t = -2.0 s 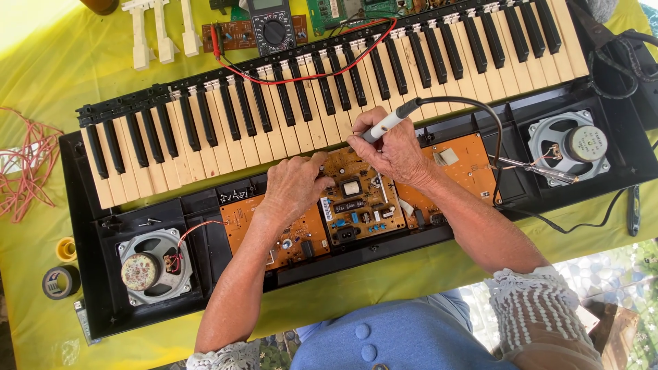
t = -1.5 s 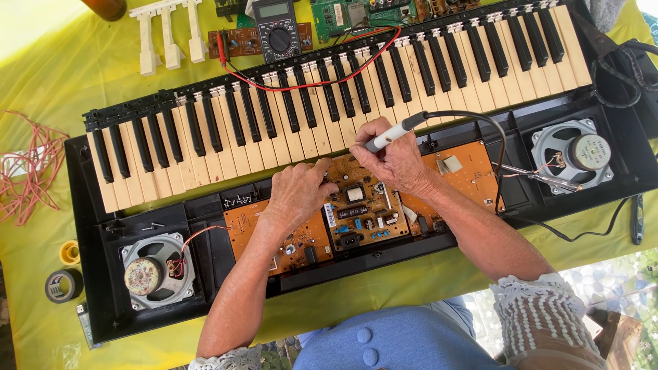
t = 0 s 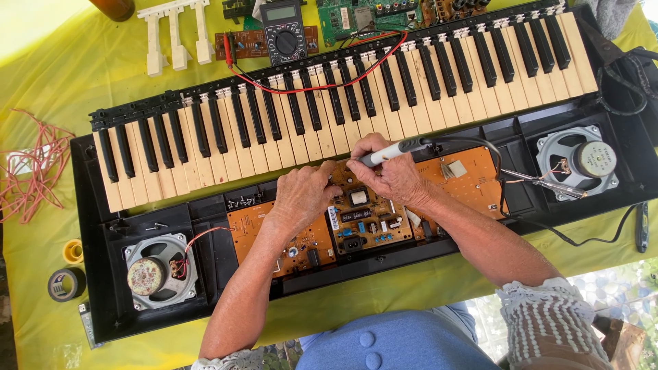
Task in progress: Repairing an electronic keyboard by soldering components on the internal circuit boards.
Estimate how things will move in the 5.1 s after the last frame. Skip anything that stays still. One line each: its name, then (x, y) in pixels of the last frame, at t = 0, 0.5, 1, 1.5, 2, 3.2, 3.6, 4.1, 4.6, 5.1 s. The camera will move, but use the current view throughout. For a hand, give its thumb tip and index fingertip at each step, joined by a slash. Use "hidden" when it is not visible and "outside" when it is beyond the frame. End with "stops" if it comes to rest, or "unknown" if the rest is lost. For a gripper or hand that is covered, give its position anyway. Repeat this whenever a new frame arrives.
white and grey corded soldering iron: (383, 155) (390, 159) (401, 158) (408, 151) (391, 137) (370, 152) (382, 150) stops
right hand: (349, 158)/(353, 151) (350, 163)/(358, 168) (349, 180)/(350, 171) (378, 183)/(375, 170) (368, 160)/(374, 158) (358, 171)/(373, 174) (361, 169)/(368, 169) (363, 168)/(368, 169) (366, 170)/(372, 172) (363, 171)/(372, 173)

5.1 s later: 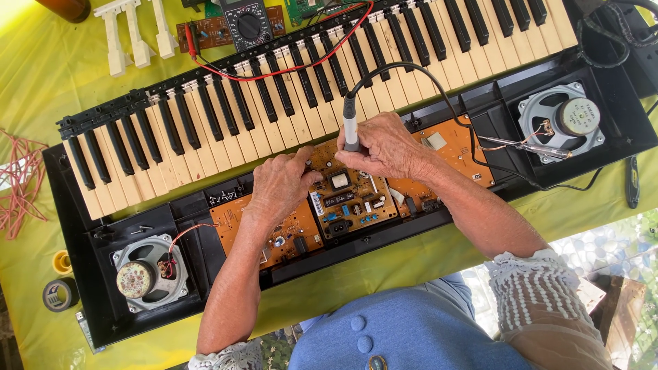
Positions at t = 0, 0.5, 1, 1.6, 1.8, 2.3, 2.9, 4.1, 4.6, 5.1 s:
white and grey corded soldering iron: (351, 129) (355, 128) (348, 134) (335, 143) (339, 142) (370, 163) (401, 191) (410, 204) stops
right hand: (338, 151)/(347, 153) (338, 152)/(344, 153) (336, 154)/(342, 155) (330, 157)/(349, 159) (331, 158)/(353, 160) (350, 175)/(360, 169) (359, 185)/(375, 188) (366, 193)/(378, 201) (368, 192)/(381, 202) (366, 195)/(376, 203)

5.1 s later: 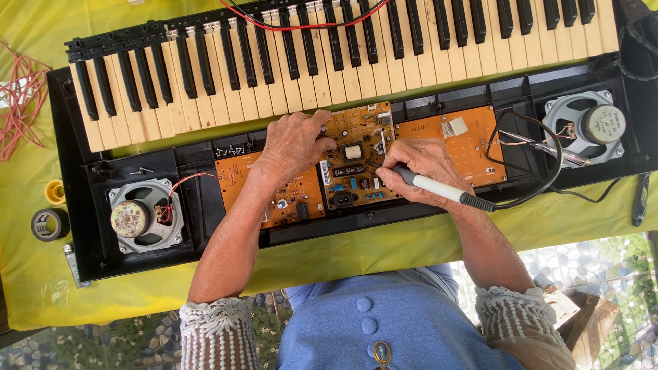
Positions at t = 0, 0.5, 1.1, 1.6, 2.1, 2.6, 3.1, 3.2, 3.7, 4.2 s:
white and grey corded soldering iron: (425, 183) (422, 190) (416, 175) (424, 164) (423, 160) (438, 162) (436, 167) (435, 166) (423, 180) (430, 182)
right hand: (382, 165)/(390, 175) (373, 191)/(384, 181) (373, 161)/(378, 157) (417, 146)/(400, 150) (421, 141)/(406, 166) (463, 138)/(438, 160) (442, 143)/(421, 168) (445, 141)/(423, 166) (429, 162)/(410, 186) (422, 170)/(409, 193)

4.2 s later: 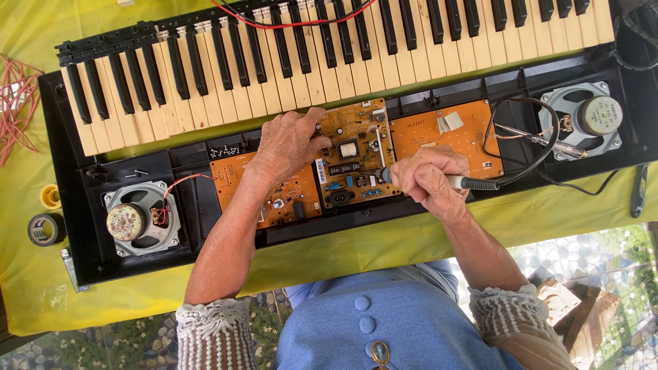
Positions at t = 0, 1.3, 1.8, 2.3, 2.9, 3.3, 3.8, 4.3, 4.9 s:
white and grey corded soldering iron: (424, 179) (452, 182) (447, 189) (431, 192) (440, 198) (431, 192) (431, 199) (420, 193) (417, 204)
left hand: (326, 142)/(322, 113) (353, 205)/(349, 183) (374, 222)/(358, 199) stops
right hand: (415, 166)/(403, 190) (454, 165)/(429, 189) (440, 182)/(424, 202) (404, 182)/(398, 203) (432, 192)/(412, 209) (417, 180)/(403, 200) (413, 182)/(397, 204) (393, 177)/(389, 201) (385, 192)/(383, 212)

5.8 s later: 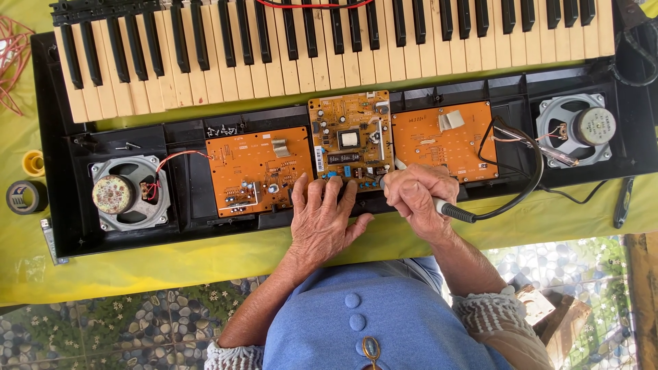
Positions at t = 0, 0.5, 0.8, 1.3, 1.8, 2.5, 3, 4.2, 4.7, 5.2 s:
white and grey corded soldering iron: (419, 197) (409, 199) (392, 197) (403, 193) (394, 185) (369, 186) (368, 183) (443, 187) (439, 191) (454, 187)
left hand: (366, 213)/(352, 186) (348, 209)/(338, 220) (313, 206)/(330, 203) (334, 206)/(342, 200) (337, 203)/(343, 199) (332, 203)/(338, 202) (330, 203)/(339, 203) (338, 201)/(344, 199) stops
right hand: (396, 177)/(389, 196) (394, 186)/(379, 207) (361, 186)/(357, 204) (381, 171)/(368, 195) (372, 172)/(352, 191) (333, 171)/(335, 195) (337, 164)/(335, 190) (436, 171)/(419, 193) (422, 177)/(408, 199) (433, 165)/(420, 192)

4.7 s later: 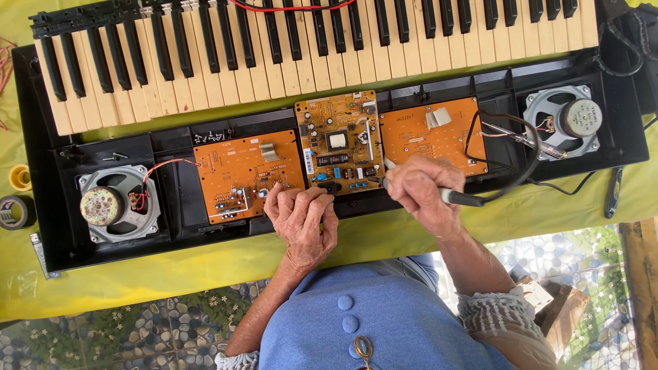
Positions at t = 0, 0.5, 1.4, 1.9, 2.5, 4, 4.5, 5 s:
white and grey corded soldering iron: (426, 190) (440, 187) (440, 188) (440, 194) (454, 185) (456, 175) (455, 175) (449, 162)
right hand: (408, 177)/(396, 199) (418, 165)/(407, 193) (411, 177)/(410, 179) (412, 200)/(408, 182) (430, 180)/(434, 170) (434, 165)/(435, 165) (435, 166)/(437, 165) (428, 153)/(430, 153)

